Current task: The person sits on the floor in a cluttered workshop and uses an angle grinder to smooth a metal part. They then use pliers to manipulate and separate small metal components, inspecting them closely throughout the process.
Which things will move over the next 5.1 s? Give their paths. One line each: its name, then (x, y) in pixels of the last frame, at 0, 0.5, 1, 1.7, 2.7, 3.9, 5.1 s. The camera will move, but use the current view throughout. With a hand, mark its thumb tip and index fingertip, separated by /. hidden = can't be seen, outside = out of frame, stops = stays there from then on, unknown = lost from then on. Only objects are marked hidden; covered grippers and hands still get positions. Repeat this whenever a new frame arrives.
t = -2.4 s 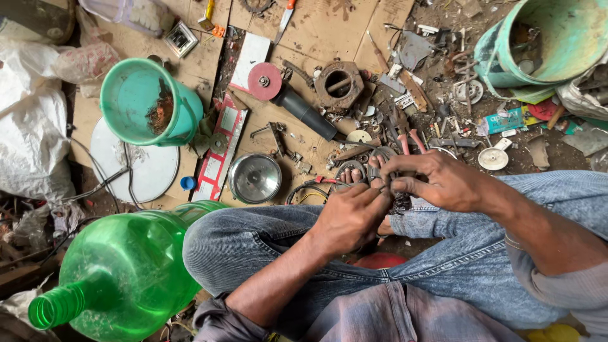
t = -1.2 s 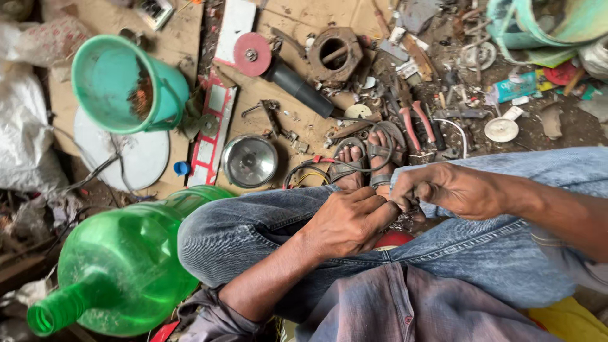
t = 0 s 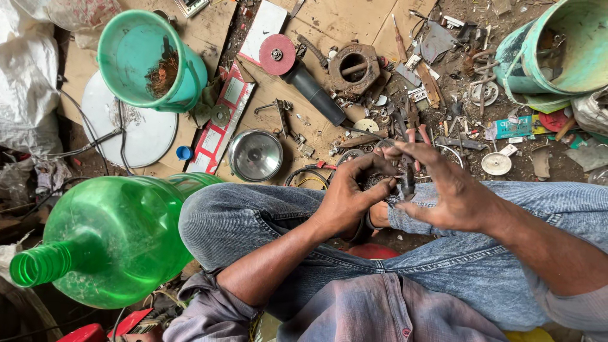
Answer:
small dark ribbed metal part: (406, 179) (404, 181) (401, 190) (403, 179) (403, 177) (403, 168) (407, 170)
left hand: (392, 186)/(392, 176) (392, 187)/(388, 171) (391, 191)/(391, 175) (388, 172)/(391, 165) (394, 178)/(395, 176) (396, 174)/(381, 166) (390, 180)/(396, 164)
right hand: (401, 212)/(400, 146) (398, 212)/(400, 150) (394, 216)/(394, 148) (404, 209)/(393, 144) (395, 204)/(403, 142) (403, 197)/(393, 137) (419, 173)/(407, 155)

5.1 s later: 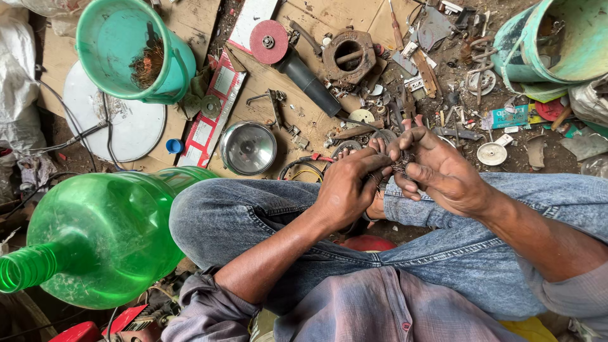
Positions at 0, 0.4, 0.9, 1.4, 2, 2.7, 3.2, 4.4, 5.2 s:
small dark ribbed metal part: (403, 165) (436, 151) (394, 194) (417, 160) (464, 127) (520, 85) (495, 72) (379, 128) (389, 123)
small copper wire piece: hidden (380, 149) (378, 151) (345, 153) (354, 100) outside hidden hidden hidden
left hand: (386, 175)/(391, 159) (375, 160)/(380, 149) (365, 141)/(369, 156) (331, 134)/(342, 139) (344, 85)/(357, 94) outside (432, 34)/(442, 33) (362, 119)/(374, 118) (388, 134)/(378, 107)
right hand: (416, 168)/(403, 150) (446, 144)/(429, 126) (380, 207)/(361, 176) (408, 168)/(395, 133) (453, 130)/(437, 96) (514, 100)/(502, 59) (490, 88)/(510, 31) (383, 157)/(383, 114) (397, 141)/(394, 111)

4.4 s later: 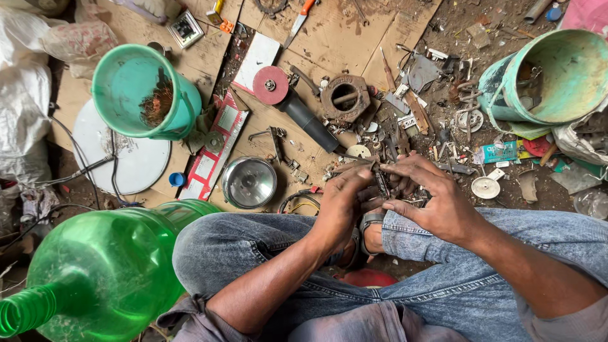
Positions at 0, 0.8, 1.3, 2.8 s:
left hand: (365, 173)/(377, 170) (391, 187)/(380, 160) (388, 182)/(382, 160) (450, 229)/(455, 197)
right hand: (388, 209)/(386, 168) (400, 193)/(395, 163) (398, 189)/(392, 159) (426, 47)/(416, 47)

